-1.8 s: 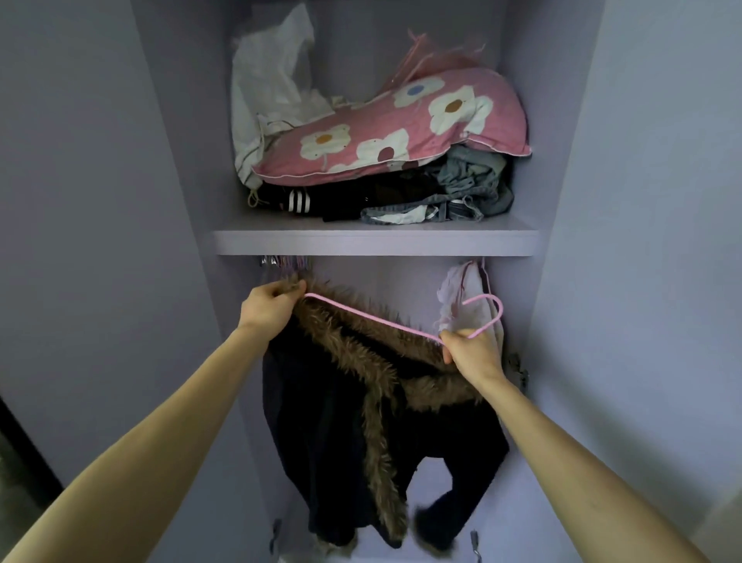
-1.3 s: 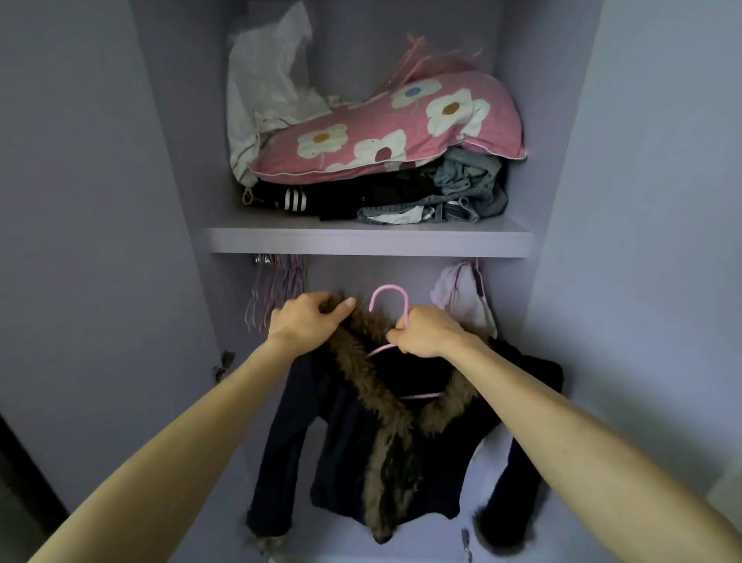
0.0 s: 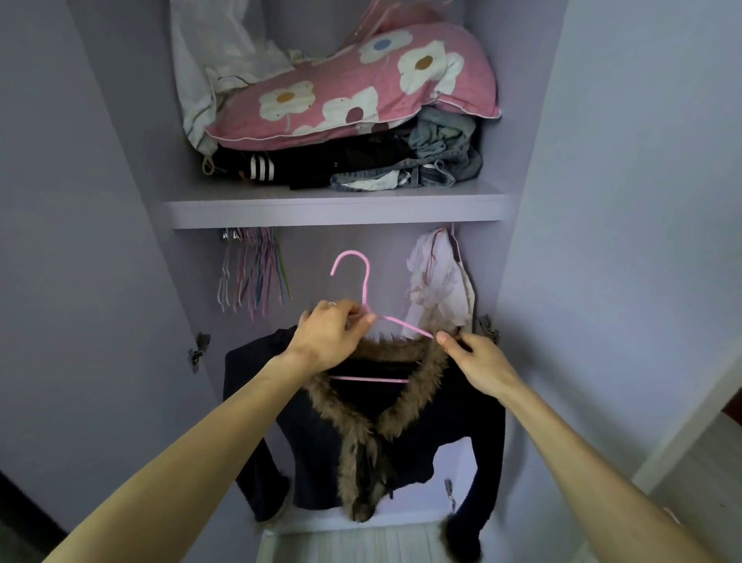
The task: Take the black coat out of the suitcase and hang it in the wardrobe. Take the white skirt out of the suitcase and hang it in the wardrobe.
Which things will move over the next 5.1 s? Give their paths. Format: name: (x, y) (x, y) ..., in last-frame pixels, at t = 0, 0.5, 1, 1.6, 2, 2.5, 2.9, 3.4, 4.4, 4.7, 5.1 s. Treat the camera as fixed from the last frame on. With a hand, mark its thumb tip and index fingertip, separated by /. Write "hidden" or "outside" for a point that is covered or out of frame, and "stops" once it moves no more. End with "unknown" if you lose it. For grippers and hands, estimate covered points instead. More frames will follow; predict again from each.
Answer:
black coat with fur trim: (371, 427) (391, 429) (441, 399) (430, 332) (414, 302) (425, 305) (423, 296) stops
pink hanger: (369, 319) (372, 318) (411, 285) (419, 253) (415, 235) (423, 237) (427, 237) stops
left hand: (370, 313)/(361, 320) (375, 307)/(372, 319) (370, 254)/(363, 212) (365, 231)/(358, 202) (363, 231)/(357, 204) (366, 230)/(357, 203) (356, 254)/(364, 217) (433, 378)/(443, 339) outside outside outside
right hand: (437, 332)/(442, 356) (444, 367)/(434, 367) (442, 322)/(436, 328) (431, 283)/(426, 284) (419, 266)/(419, 252) (425, 275)/(439, 268) (431, 281)/(430, 275) (495, 416)/(499, 398) outside outside outside

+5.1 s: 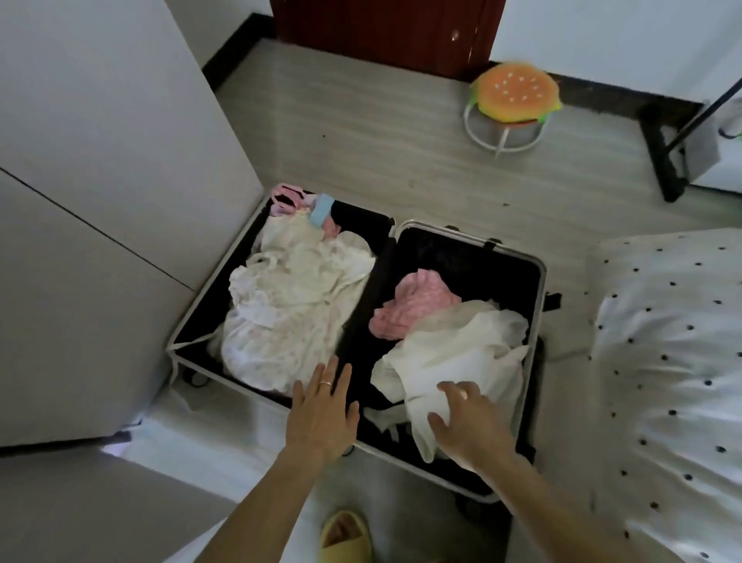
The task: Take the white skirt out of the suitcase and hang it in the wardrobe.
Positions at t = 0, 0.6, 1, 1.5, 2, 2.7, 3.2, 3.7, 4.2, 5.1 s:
white pleated skirt: (452, 371) (463, 372) (424, 363) (264, 349) hidden hidden hidden hidden hidden hidden
left hand: (358, 397)/(348, 359) (343, 408)/(333, 373) (360, 353)/(339, 331) unknown
right hand: (430, 411)/(438, 379) (425, 380)/(423, 374) (465, 306)/(461, 300) unknown

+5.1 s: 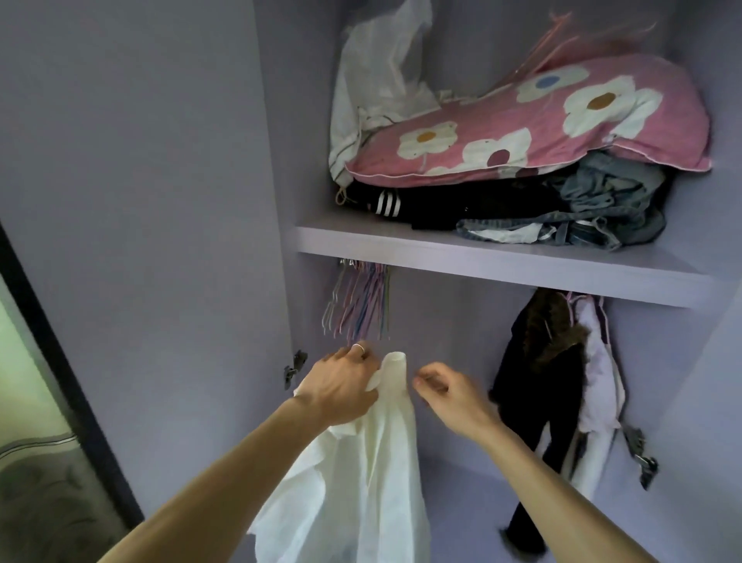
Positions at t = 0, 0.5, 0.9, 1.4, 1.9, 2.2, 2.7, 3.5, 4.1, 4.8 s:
white pleated skirt: (354, 476) (281, 398) (276, 408) (276, 410) outside outside outside outside (539, 547) (437, 512)
yellow-green hanger: (387, 302) (387, 302) (384, 302) (410, 310) (421, 390) (458, 452) (612, 516) (656, 528) (705, 510) (684, 373)
left hand: (374, 383)/(373, 365) (273, 328)/(271, 307) (273, 330)/(284, 289) (269, 328)/(276, 334) (384, 432)/(400, 435) (424, 464)/(426, 482) (515, 478)/(484, 491) (492, 471)/(480, 481) (460, 453)/(464, 464) (521, 411)/(511, 414)
right hand: (415, 380)/(416, 383) (382, 326)/(401, 322) (388, 319)/(394, 327) (427, 335)/(423, 354) (491, 457)/(510, 511) (502, 558)/outside (608, 476)/(617, 505) (596, 465)/(639, 489) (635, 468)/(680, 488) (711, 377)/(701, 388)

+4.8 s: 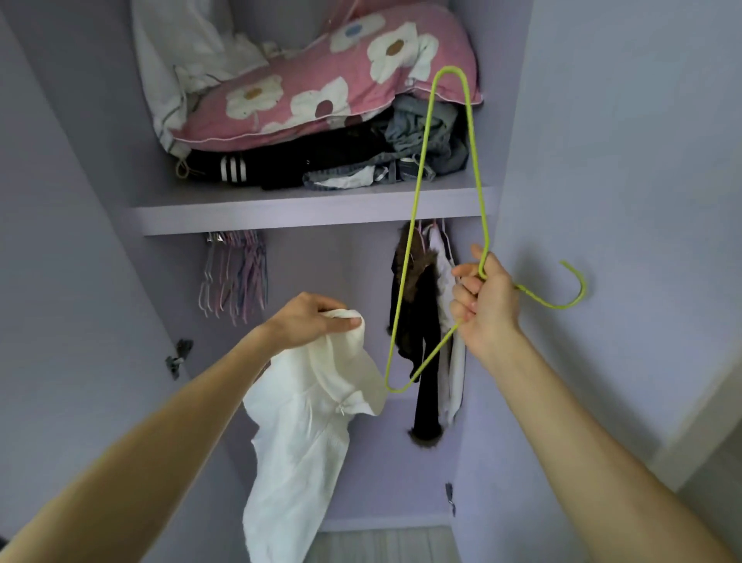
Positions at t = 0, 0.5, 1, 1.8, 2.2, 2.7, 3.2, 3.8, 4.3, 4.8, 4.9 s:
white pleated skirt: (307, 418) (351, 411) (330, 396) (342, 431) (352, 432) (350, 419) (382, 427) (391, 344) (385, 312) (402, 312) (400, 314)
yellow-green hanger: (452, 255) (377, 299) (398, 320) (332, 322) (334, 335) (342, 337) (362, 310) (375, 267) (391, 237) (403, 238) (397, 238)
left hand: (360, 319)/(355, 325) (316, 277)/(317, 284) (294, 298)/(296, 305) (320, 319)/(310, 330) (337, 321)/(332, 340) (345, 316)/(340, 334) (327, 302)/(320, 264) (321, 233)/(312, 203) stops
right hand: (470, 254)/(462, 263) (395, 310)/(391, 331) (380, 322)/(405, 343) (425, 339)/(437, 356) (445, 364)/(452, 374) (407, 351)/(414, 366) (410, 329)/(416, 349) (401, 303)/(395, 305) (400, 268)/(406, 263) (409, 268)/(418, 259) (403, 272)/(409, 265)

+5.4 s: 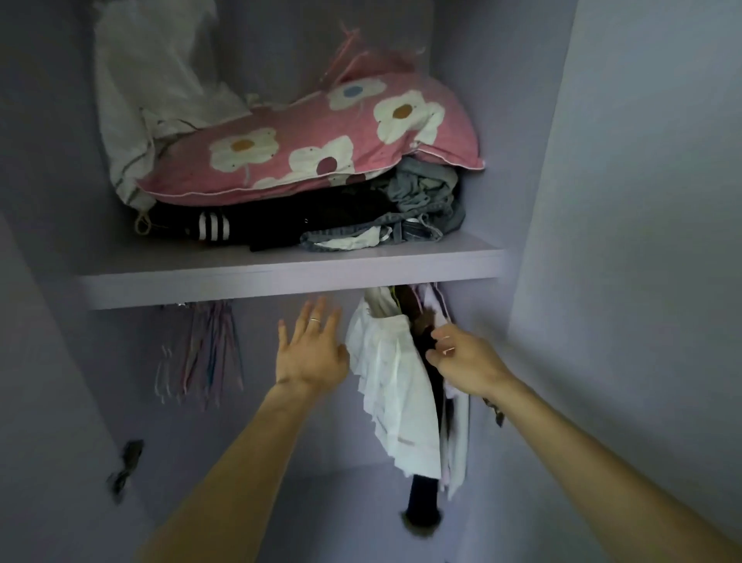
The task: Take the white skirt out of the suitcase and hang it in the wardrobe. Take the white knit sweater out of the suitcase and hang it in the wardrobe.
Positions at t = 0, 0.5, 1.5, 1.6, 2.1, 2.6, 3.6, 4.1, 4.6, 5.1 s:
left hand: (342, 339)/(337, 295) (445, 525)/(446, 482) outside outside outside outside outside outside outside outside
right hand: (427, 349)/(429, 333) outside outside outside outside outside outside outside outside outside

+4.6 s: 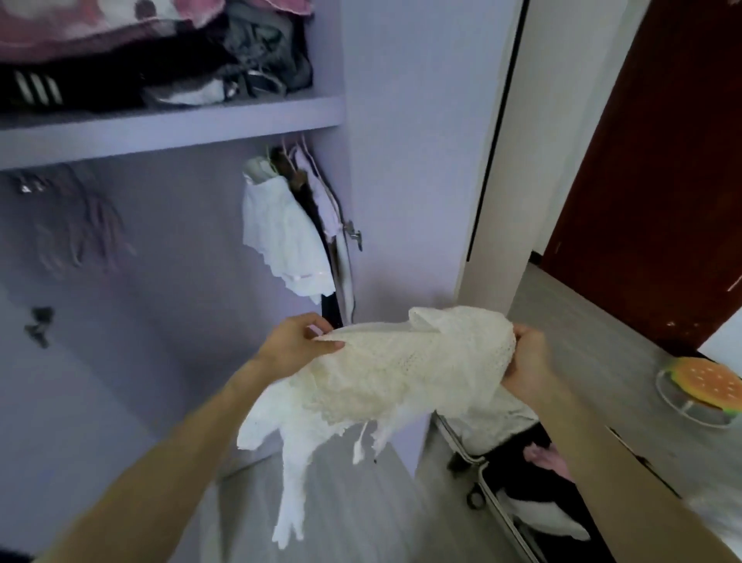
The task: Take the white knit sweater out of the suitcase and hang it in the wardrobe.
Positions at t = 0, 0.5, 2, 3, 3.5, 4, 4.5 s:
white knit sweater: (383, 371) (265, 360) (240, 353) (256, 342) (259, 358) (269, 351) (245, 337)
left hand: (344, 343)/(331, 338) (264, 290)/(251, 282) (194, 215)/(198, 216) (153, 271)/(159, 281) (138, 229)/(146, 252) (296, 285)/(282, 275) (229, 258)/(214, 281)
right hand: (500, 332)/(506, 336) (313, 321)/(330, 296) (305, 269)/(305, 258) (342, 266)/(343, 262) (329, 300)/(322, 289) (280, 260)/(281, 267) (252, 250)/(265, 258)

